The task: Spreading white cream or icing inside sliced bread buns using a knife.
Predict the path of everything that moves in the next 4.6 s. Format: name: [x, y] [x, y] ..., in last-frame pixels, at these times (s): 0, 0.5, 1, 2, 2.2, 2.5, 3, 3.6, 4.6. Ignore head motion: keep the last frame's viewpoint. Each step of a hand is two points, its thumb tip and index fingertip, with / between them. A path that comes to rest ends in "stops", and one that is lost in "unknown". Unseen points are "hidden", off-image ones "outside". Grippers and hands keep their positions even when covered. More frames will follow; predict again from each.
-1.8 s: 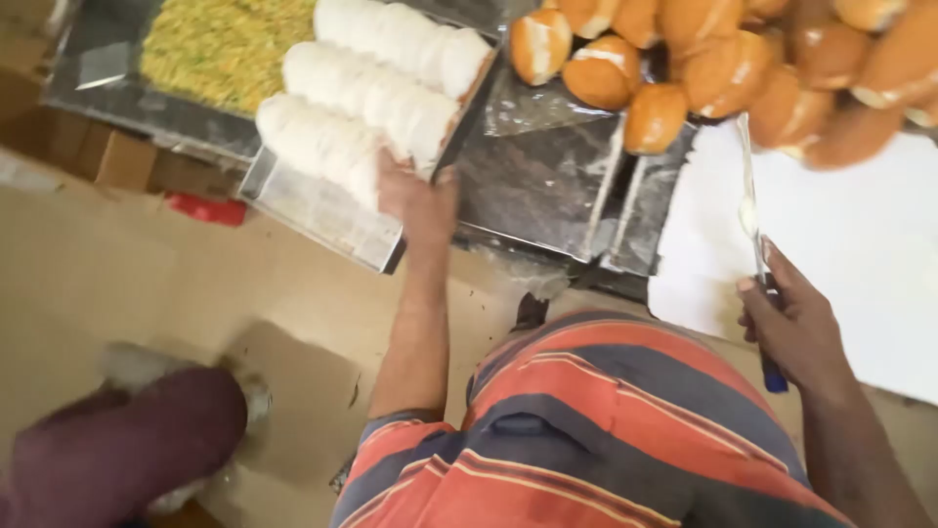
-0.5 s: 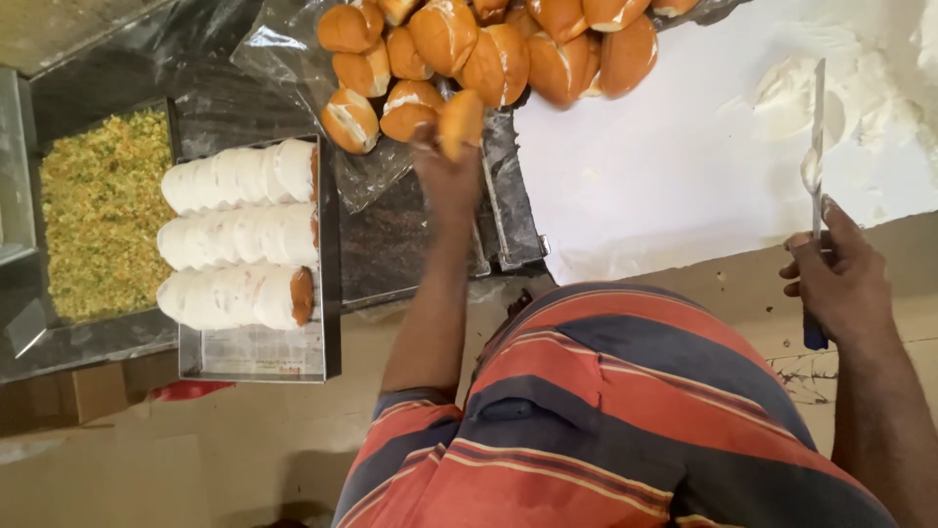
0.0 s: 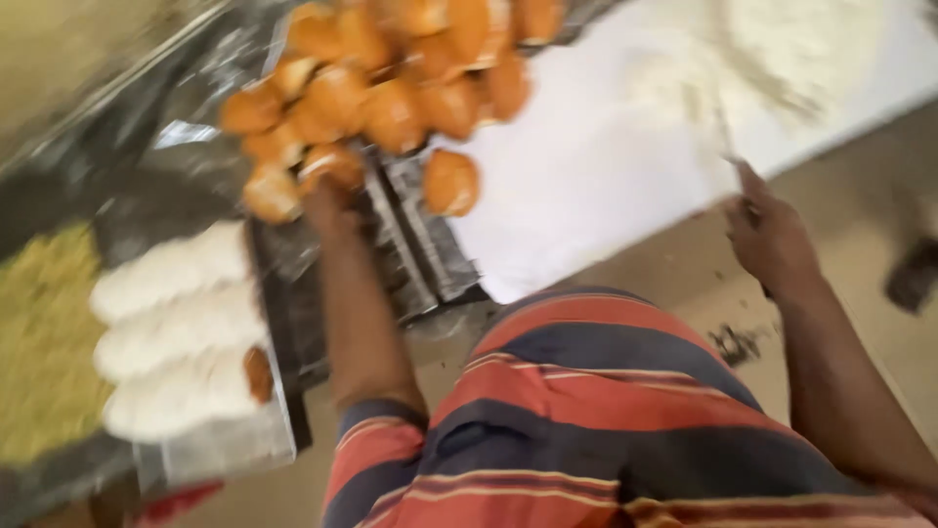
blue-handled spreading knife: [736, 169] [732, 172] [595, 200] [537, 197] [529, 215] [515, 144] [565, 162] [541, 162] [530, 141]
round cream-filled bun: [331, 169] [344, 153] [485, 196] [444, 171] [422, 147] [439, 145] [412, 144] [447, 175] [434, 198]
left hand: [327, 173]/[332, 172] [325, 157]/[324, 141] [446, 169]/[478, 161] [412, 143]/[429, 136] [375, 145]/[408, 129] [408, 157]/[433, 137] [421, 175]/[417, 142] [495, 210]/[393, 146] [393, 194]/[420, 168]
right hand: [729, 209]/[743, 169] [743, 216]/[745, 177] [624, 253]/[605, 211] [601, 239]/[567, 216] [601, 249]/[559, 229] [551, 218]/[542, 159] [588, 213]/[586, 157] [555, 206]/[542, 148] [560, 200]/[535, 140]

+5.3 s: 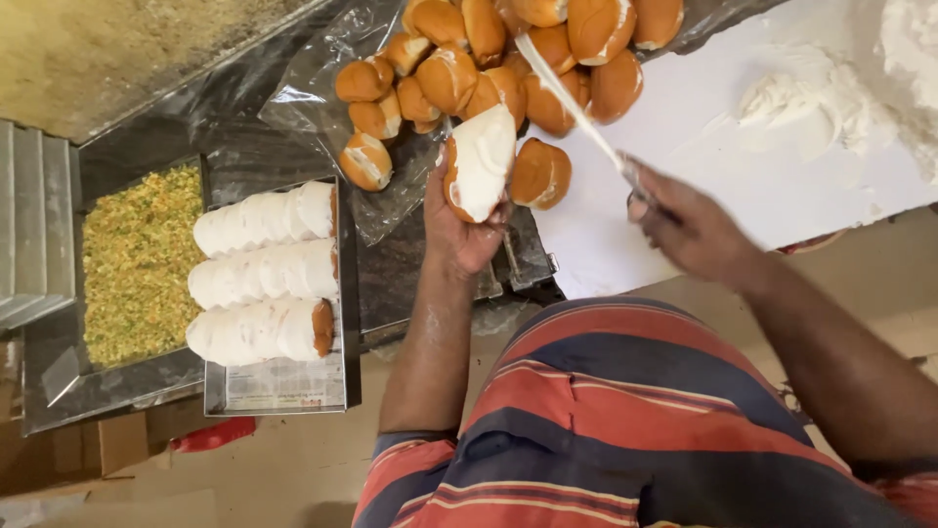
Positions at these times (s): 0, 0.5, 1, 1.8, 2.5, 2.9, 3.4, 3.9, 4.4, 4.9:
blue-handled spreading knife: [610, 153] [550, 170] [601, 155] [476, 266] [594, 171] [623, 183] [750, 180] [793, 171] [714, 232] [704, 222]
round cream-filled bun: [479, 164] [478, 147] [456, 150] [436, 198] [317, 315] [310, 304] [324, 321] stops
round cream-filled bun with dark speck: [539, 173] [539, 173] [539, 173] [539, 173] [539, 173] [539, 173] [541, 174] [580, 188] [545, 193] [514, 204]
left hand: [440, 152]/[485, 142] [447, 152]/[473, 138] [482, 189]/[462, 150] [482, 204]/[428, 187] [344, 321]/[309, 331] [350, 294]/[283, 322] [533, 181]/[519, 174] [553, 176]/[563, 160] [530, 163]/[538, 159] [496, 172]/[509, 171]
right hand: [634, 213]/[620, 162] [589, 230]/[567, 179] [609, 200]/[601, 140] [541, 302]/[513, 261] [607, 211]/[594, 171] [630, 224]/[621, 185] [758, 225]/[759, 180] [811, 218]/[806, 176] [733, 263]/[709, 234] [724, 254]/[706, 220]

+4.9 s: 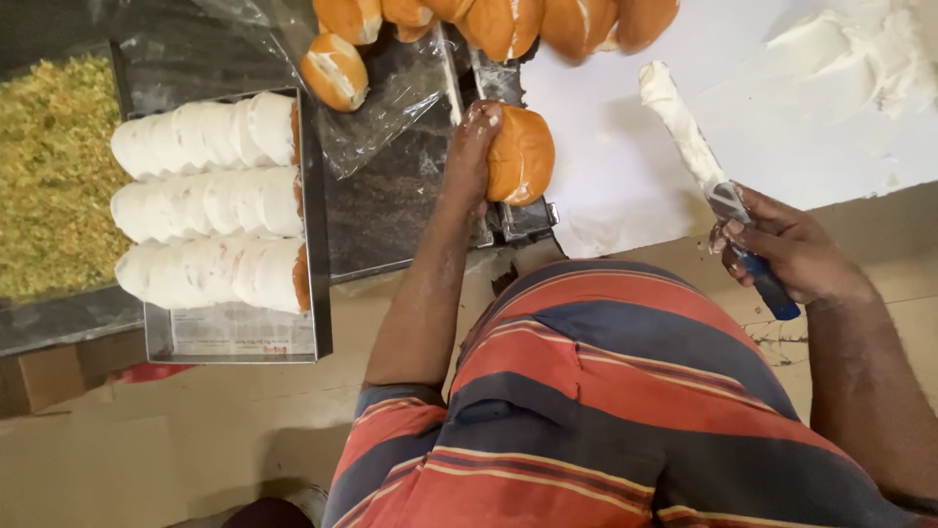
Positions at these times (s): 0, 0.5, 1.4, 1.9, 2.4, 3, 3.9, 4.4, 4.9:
blue-handled spreading knife: [715, 188] [706, 187] [703, 189] [702, 186] [704, 187] [703, 189] [700, 187] [670, 126] [666, 128]
round cream-filled bun with dark speck: [517, 154] [508, 154] [503, 167] [488, 167] [499, 166] [500, 169] [503, 173] [603, 161] [592, 169]
left hand: [493, 111]/[507, 111] [489, 135]/[493, 109] [477, 128]/[484, 122] [442, 121]/[481, 128] [477, 146]/[477, 126] [462, 133]/[479, 131] [480, 141]/[477, 135] [583, 167]/[558, 126] [550, 172]/[546, 148]
right hand: [732, 225]/[716, 186] [724, 226]/[709, 184] [720, 226]/[706, 184] [712, 226]/[701, 181] [715, 230]/[707, 183] [713, 232]/[702, 182] [708, 230]/[701, 181] [620, 188]/[666, 103] [609, 189]/[665, 101]

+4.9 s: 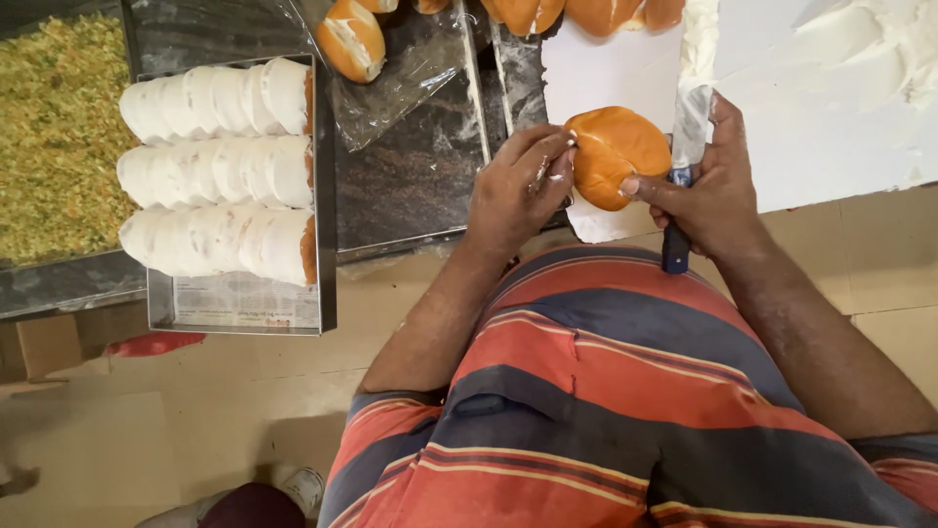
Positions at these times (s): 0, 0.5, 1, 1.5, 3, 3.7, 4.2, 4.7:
blue-handled spreading knife: [690, 120] [687, 122] [687, 118] [672, 115] [693, 164] [679, 177] [634, 173] [619, 169]
round cream-filled bun with dark speck: [617, 157] [615, 158] [614, 156] [592, 145] [460, 179] [468, 169] [509, 171] [513, 148]
left hand: [569, 160]/[567, 135] [571, 158]/[566, 137] [486, 133]/[496, 142] [564, 156]/[564, 125] [422, 131]/[440, 134] [427, 135]/[462, 128] [476, 127]/[507, 122] [491, 96]/[513, 99]
right hand: [627, 181]/[690, 93] [627, 180]/[682, 93] [632, 178]/[682, 96] [650, 148]/[674, 93] [727, 214]/[703, 167] [694, 216]/[682, 169] [672, 219]/[650, 189] [666, 216]/[631, 177]

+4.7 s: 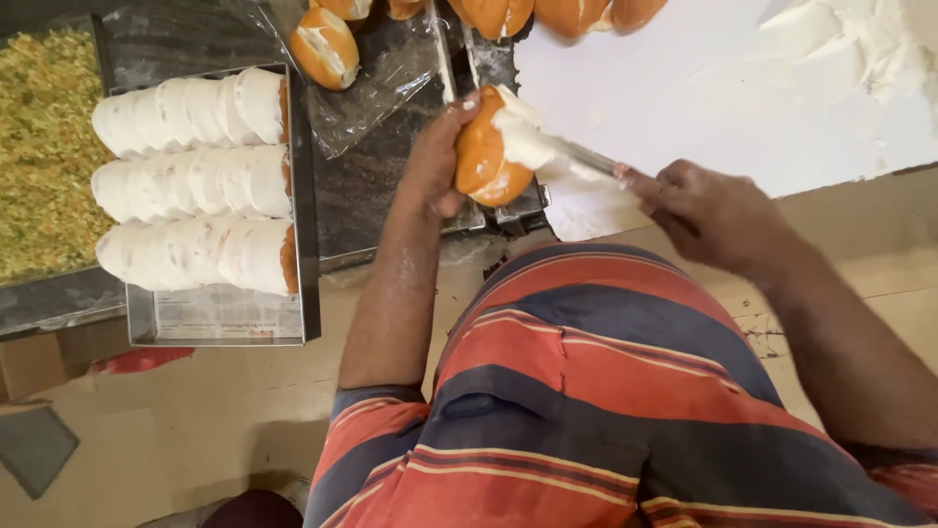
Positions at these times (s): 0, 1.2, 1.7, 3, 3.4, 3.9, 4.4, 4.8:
blue-handled spreading knife: [601, 164] [637, 122] [621, 107] [632, 119] [574, 89] [614, 147] [559, 98] [618, 116]
round cream-filled bun with dark speck: [497, 147] [507, 101] [501, 62] [527, 82] [533, 92] [506, 111] [503, 111] [510, 120]
left hand: [473, 96]/[496, 98] [471, 65]/[500, 60] [464, 74]/[494, 60] [565, 143]/[479, 50] [579, 138]/[500, 67] [441, 97]/[474, 77] [471, 95]/[524, 89] [474, 85]/[539, 87]
right hand: [648, 210]/[613, 172] [667, 169]/[646, 122] [635, 194]/[631, 128] [637, 172]/[633, 94] [599, 188]/[597, 115] [649, 240]/[621, 178] [582, 170]/[583, 102] [644, 157]/[620, 97]

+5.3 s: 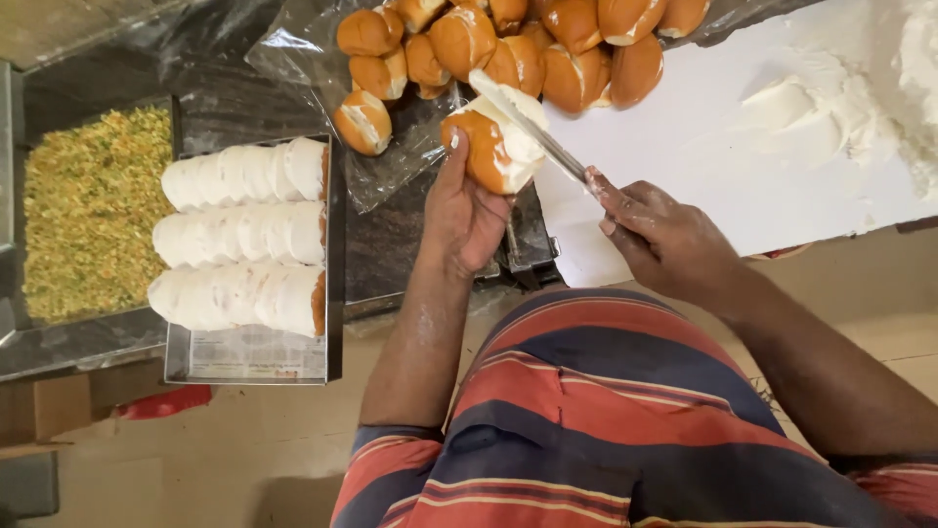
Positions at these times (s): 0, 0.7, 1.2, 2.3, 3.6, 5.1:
blue-handled spreading knife: [572, 166] [602, 183] [523, 197] [693, 187] [836, 184] [635, 182]
round cream-filled bun with dark speck: [495, 142] [462, 158] [475, 197] [203, 180] [190, 196] [190, 196]
cream-filled bun with wide pale slit: [362, 122] [362, 122] [362, 122] [362, 122] [390, 107] [543, 136]
left hand: [456, 133]/[494, 119] [482, 204]/[458, 159] [524, 226]/[439, 171] [212, 180]/[211, 181] [347, 110]/[354, 104] [505, 125]/[530, 116]
right hand: [604, 236]/[586, 185] [609, 220]/[602, 161] [535, 256]/[518, 193] [685, 219]/[693, 228] [846, 223]/[852, 181] [671, 226]/[651, 180]

